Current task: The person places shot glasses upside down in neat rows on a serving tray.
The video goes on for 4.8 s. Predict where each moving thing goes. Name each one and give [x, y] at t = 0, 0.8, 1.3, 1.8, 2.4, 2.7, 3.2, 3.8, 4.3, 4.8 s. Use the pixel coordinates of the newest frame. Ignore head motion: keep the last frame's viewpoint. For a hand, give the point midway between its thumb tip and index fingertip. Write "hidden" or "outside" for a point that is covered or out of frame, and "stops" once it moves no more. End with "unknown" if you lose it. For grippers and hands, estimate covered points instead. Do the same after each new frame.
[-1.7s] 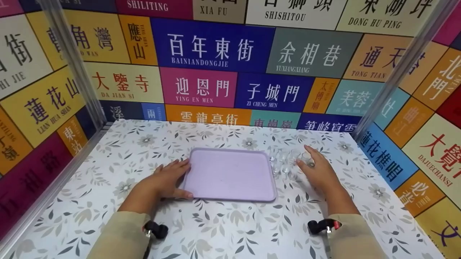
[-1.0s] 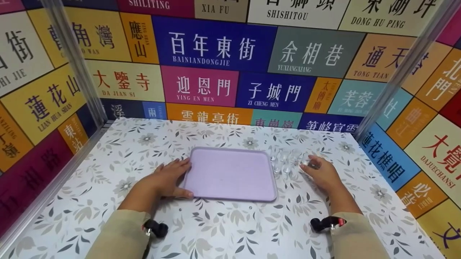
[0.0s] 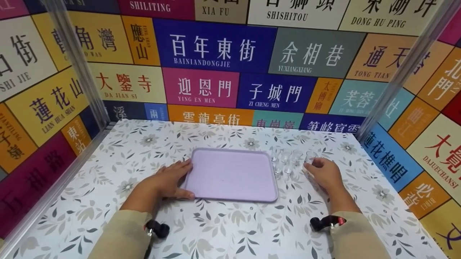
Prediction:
clear shot glass: [309, 159] [308, 144] [291, 144] [260, 147] [234, 151] [225, 152] [211, 157] [201, 168] [199, 174] [198, 176]
right hand: [312, 159] [312, 144] [296, 139] [263, 144] [237, 145] [228, 147] [212, 151] [204, 161] [200, 168] [209, 161]

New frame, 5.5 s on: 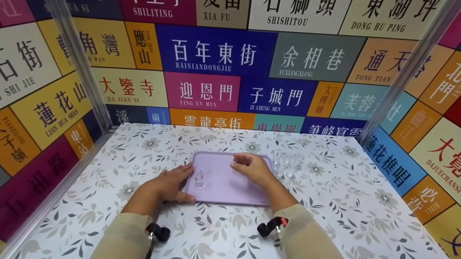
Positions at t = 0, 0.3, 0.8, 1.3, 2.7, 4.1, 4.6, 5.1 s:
clear shot glass: [291, 171] [291, 171] hidden hidden [292, 172] [290, 158] [279, 149] [262, 150]
right hand: [237, 157] [246, 153] [269, 148] [282, 145] [294, 164] [296, 153] [286, 147] [267, 146]

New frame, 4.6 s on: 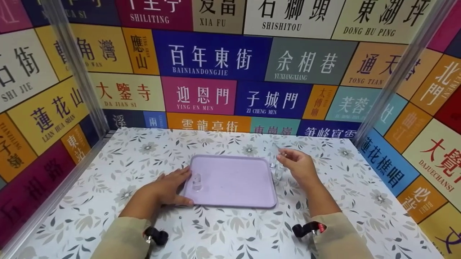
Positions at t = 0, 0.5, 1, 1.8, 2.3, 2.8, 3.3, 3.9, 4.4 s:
clear shot glass: [276, 151] [259, 152] [236, 160] [212, 173] [209, 181] stops
right hand: [283, 149] [264, 148] [239, 155] [215, 167] [212, 174] [214, 173] [232, 160] [251, 152] [270, 147]

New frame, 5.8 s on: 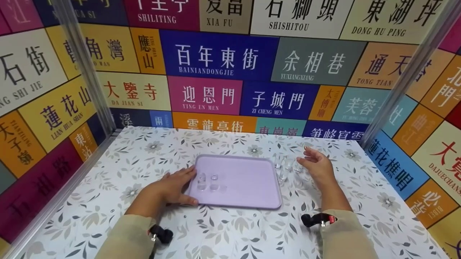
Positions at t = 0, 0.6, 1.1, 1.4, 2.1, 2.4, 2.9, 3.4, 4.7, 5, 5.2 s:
clear shot glass: [299, 165] [298, 164] [299, 164] [302, 160] [306, 148] [305, 146] [295, 148] [276, 150] [227, 176] stops
right hand: [306, 149] [302, 160] [302, 162] [305, 158] [309, 147] [310, 144] [301, 141] [281, 143] [230, 167] stops

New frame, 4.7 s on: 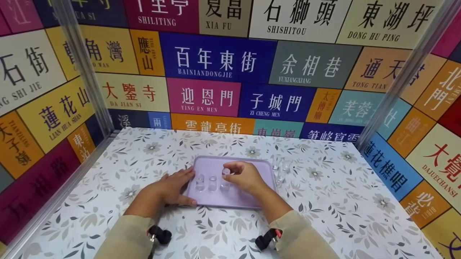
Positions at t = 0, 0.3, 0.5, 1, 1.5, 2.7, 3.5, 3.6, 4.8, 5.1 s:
right hand: [228, 168] [228, 170] [228, 171] [227, 173] [234, 163] [279, 152] [290, 159] [289, 160] [284, 173] [284, 172]

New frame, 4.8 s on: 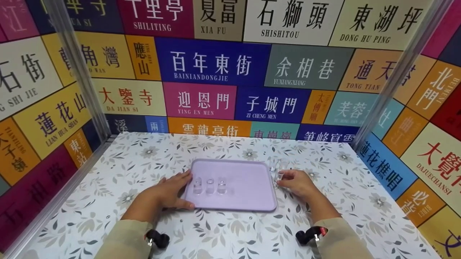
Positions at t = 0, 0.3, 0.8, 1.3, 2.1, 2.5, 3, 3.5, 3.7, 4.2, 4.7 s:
clear shot glass: [277, 178] [277, 178] [278, 174] [274, 167] [259, 164] [249, 164] [238, 168] [236, 174] [235, 179] [234, 186] [234, 187]
right hand: [281, 174] [281, 174] [283, 170] [281, 163] [266, 157] [254, 159] [242, 162] [239, 167] [238, 172] [236, 179] [238, 174]

